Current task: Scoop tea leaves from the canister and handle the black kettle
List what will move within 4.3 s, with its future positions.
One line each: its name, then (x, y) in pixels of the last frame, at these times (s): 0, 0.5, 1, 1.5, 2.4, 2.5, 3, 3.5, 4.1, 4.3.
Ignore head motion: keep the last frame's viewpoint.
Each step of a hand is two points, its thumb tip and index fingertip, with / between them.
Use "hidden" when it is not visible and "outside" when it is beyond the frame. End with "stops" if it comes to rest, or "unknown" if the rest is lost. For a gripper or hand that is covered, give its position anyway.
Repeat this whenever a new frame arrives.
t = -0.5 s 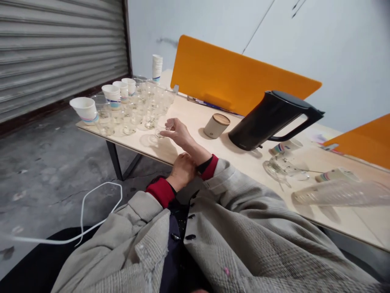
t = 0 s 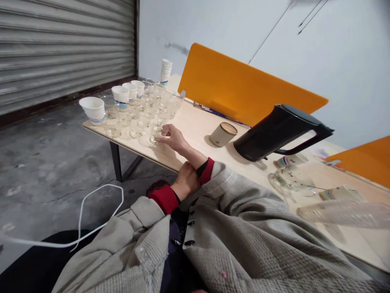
clear plastic cup: hidden hidden hidden hidden outside outside outside (243, 157) (231, 152) (231, 152)
left hand: (205, 175)/(210, 169) (202, 176)/(213, 167) (200, 176)/(211, 164) (201, 169)/(199, 169) (212, 161)/(207, 161) (212, 162)/(207, 162) (213, 162)/(207, 162) (212, 163)/(208, 163) (211, 164)/(208, 162) (210, 163)/(209, 158)
right hand: (153, 139)/(162, 131) (149, 138)/(158, 129) (148, 139)/(154, 128) (182, 143)/(185, 133) (358, 210)/(348, 203) (360, 211)/(348, 204) outside (237, 152)/(234, 152) (238, 148)/(235, 139) (246, 136)/(246, 129)

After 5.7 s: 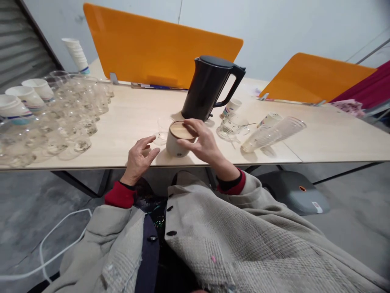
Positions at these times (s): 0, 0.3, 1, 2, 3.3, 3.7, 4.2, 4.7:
beige ceramic tea canister: (179, 142) (167, 146) (166, 145) (166, 144) (171, 150) (173, 153) stops
round wooden lid: (182, 130) (169, 137) (173, 129) (214, 138) stops
long gold spoon: (243, 125) (243, 125) (243, 125) (243, 125) (245, 130) (200, 150) (190, 157) (198, 152)
left hand: (159, 148)/(156, 138) (169, 160)/(159, 133) (173, 157)/(160, 133) (173, 155)/(159, 132) (177, 161)/(162, 136) (177, 165)/(164, 138) (178, 166)/(164, 140) (176, 167)/(161, 141)
right hand: (175, 141)/(180, 122) (160, 149)/(165, 127) (171, 128)/(168, 122) (245, 124)/(255, 122) (279, 137)/(268, 137) (209, 155)/(199, 157) (194, 161)/(189, 165) (205, 150)/(195, 156)

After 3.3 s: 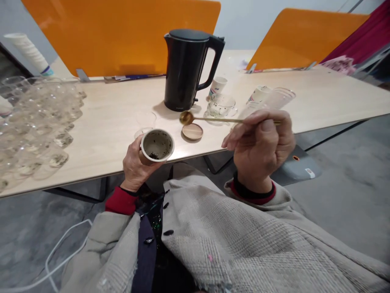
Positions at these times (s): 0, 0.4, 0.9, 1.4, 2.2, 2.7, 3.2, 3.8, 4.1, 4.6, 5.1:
long gold spoon: (218, 120) (177, 149) (170, 157) (175, 150) (173, 148) (170, 159) (171, 146) (169, 134) (178, 103) (157, 110) (151, 107)
right hand: (259, 120)/(246, 123) (188, 151)/(179, 155) (175, 160)/(171, 164) (183, 147)/(175, 154) (182, 145)/(173, 151) (175, 156)/(172, 163) (191, 128)/(183, 137) (193, 119)/(189, 127) (210, 94)/(201, 103) (169, 104)/(163, 109) (165, 102)/(158, 108)

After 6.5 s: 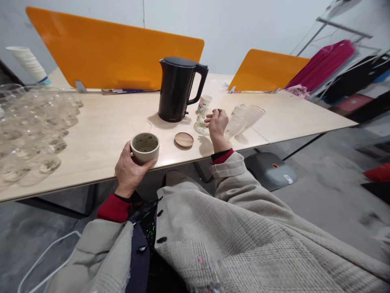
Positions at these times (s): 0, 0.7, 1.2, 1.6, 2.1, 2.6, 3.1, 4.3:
beige ceramic tea canister: (145, 149) (145, 149) (147, 150) (144, 154) (144, 154) (165, 112) (141, 115) (138, 112)
round wooden lid: (183, 140) (181, 139) (166, 135) (141, 148) (141, 148) (165, 101) (137, 104) (137, 103)
left hand: (153, 159)/(131, 140) (153, 160)/(131, 140) (155, 162)/(134, 142) (156, 162)/(134, 141) (155, 163)/(135, 141) (130, 154)/(127, 146) (132, 157)/(131, 148) (134, 154)/(130, 141)
right hand: (216, 109)/(212, 111) (173, 143)/(177, 130) (158, 141)/(158, 125) (130, 157)/(133, 138) (137, 162)/(134, 137) (158, 110)/(162, 92) (132, 112)/(133, 102) (153, 111)/(148, 118)

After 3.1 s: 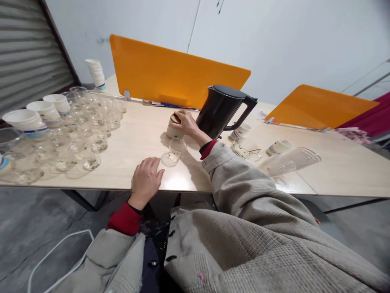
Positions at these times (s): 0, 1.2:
right hand: (169, 125)/(171, 115) (193, 131)/(184, 134)

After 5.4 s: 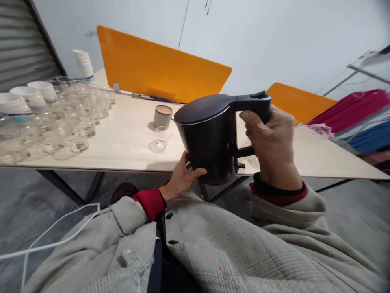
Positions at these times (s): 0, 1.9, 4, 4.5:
black electric kettle: (210, 140) (207, 131) (199, 107) (200, 107)
left hand: (209, 170)/(198, 152) (201, 154)/(189, 136) (154, 145)/(148, 134) (154, 147)/(149, 136)

